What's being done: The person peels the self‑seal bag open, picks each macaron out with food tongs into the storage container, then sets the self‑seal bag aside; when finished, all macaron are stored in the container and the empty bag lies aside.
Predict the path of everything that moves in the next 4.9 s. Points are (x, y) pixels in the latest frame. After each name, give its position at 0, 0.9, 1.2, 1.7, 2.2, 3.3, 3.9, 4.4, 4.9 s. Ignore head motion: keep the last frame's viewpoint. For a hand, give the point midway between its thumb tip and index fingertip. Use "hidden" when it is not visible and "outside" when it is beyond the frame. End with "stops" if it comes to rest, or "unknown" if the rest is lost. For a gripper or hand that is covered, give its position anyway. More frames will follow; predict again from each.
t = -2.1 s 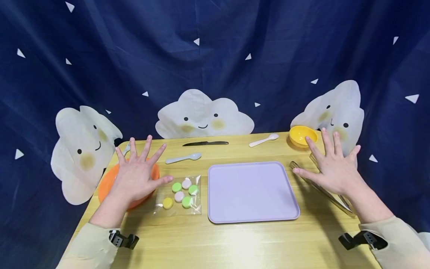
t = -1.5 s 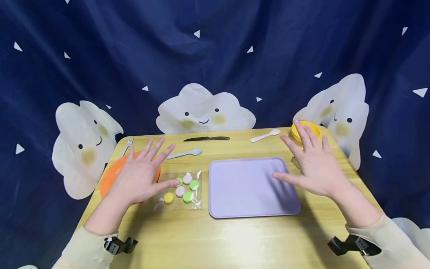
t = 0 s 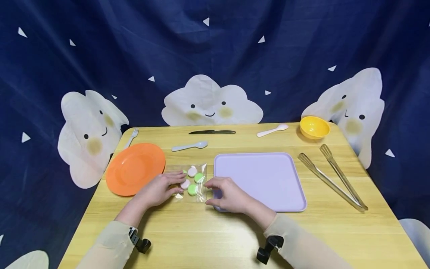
right hand: (203, 196) (195, 201) (198, 195) (206, 191) (198, 187) (207, 176) (202, 170) (213, 172) (207, 181)

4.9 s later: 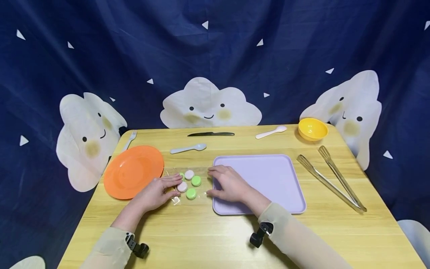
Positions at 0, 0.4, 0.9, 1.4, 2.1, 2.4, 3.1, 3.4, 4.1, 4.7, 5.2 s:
left hand: (180, 187) (179, 186) (176, 185) (172, 185) (168, 185) (166, 183) stops

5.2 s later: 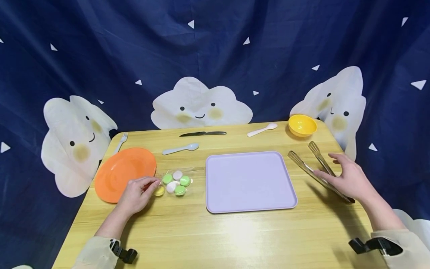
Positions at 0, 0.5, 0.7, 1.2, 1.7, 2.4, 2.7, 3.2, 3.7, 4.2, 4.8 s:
metal food tongs: (324, 176) (323, 174) (323, 174) (320, 163) (292, 163) (238, 173) (224, 176) (211, 176) (214, 175) (209, 178) (219, 176)
right hand: (323, 163) (320, 180) (321, 177) (323, 170) (294, 169) (243, 176) (228, 179) (216, 179) (216, 178) (215, 183) (225, 182)

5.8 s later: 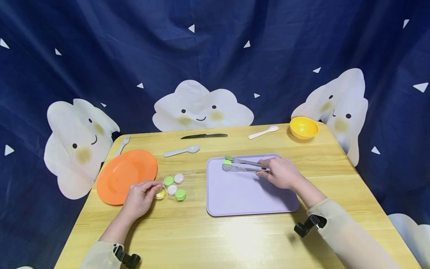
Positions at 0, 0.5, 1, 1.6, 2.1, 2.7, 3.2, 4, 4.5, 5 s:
metal food tongs: (252, 167) (243, 168) (225, 183) (209, 186) (207, 189) (218, 182) (242, 171) (269, 165) (261, 167) (228, 180)
green macaron: (180, 195) (180, 195) (180, 195) (180, 195) (181, 194) (192, 187) (215, 172) (245, 162) stops
right hand: (256, 172) (247, 173) (230, 188) (213, 192) (210, 193) (221, 187) (245, 177) (276, 168) (264, 172) (233, 186)

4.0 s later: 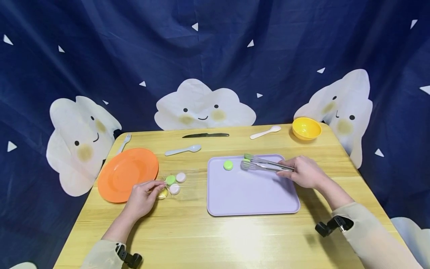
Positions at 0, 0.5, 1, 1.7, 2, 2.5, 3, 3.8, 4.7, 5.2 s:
metal food tongs: (271, 165) (262, 167) (229, 180) (209, 176) (205, 177) (209, 176) (237, 173) (285, 168) (255, 175) (223, 180)
pale pink macaron: (181, 177) (181, 177) (181, 177) (181, 177) (180, 177) (184, 176) (211, 171) (260, 160) (263, 164) (263, 164)
right hand: (277, 169) (266, 172) (235, 186) (212, 180) (210, 184) (213, 181) (243, 176) (292, 172) (261, 180) (227, 184)

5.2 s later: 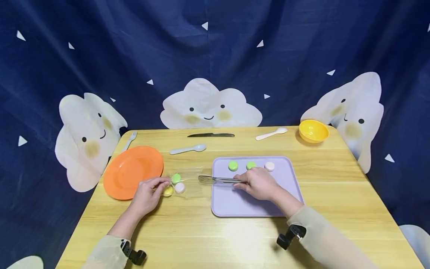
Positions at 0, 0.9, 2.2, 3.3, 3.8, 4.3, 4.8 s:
metal food tongs: (228, 181) (206, 184) (251, 182) (231, 181) (207, 179) (201, 179) (206, 179)
pale pink macaron: (179, 188) (180, 187) (226, 180) (234, 184) hidden hidden hidden
right hand: (232, 185) (207, 188) (257, 185) (236, 187) (213, 186) (208, 186) (211, 186)

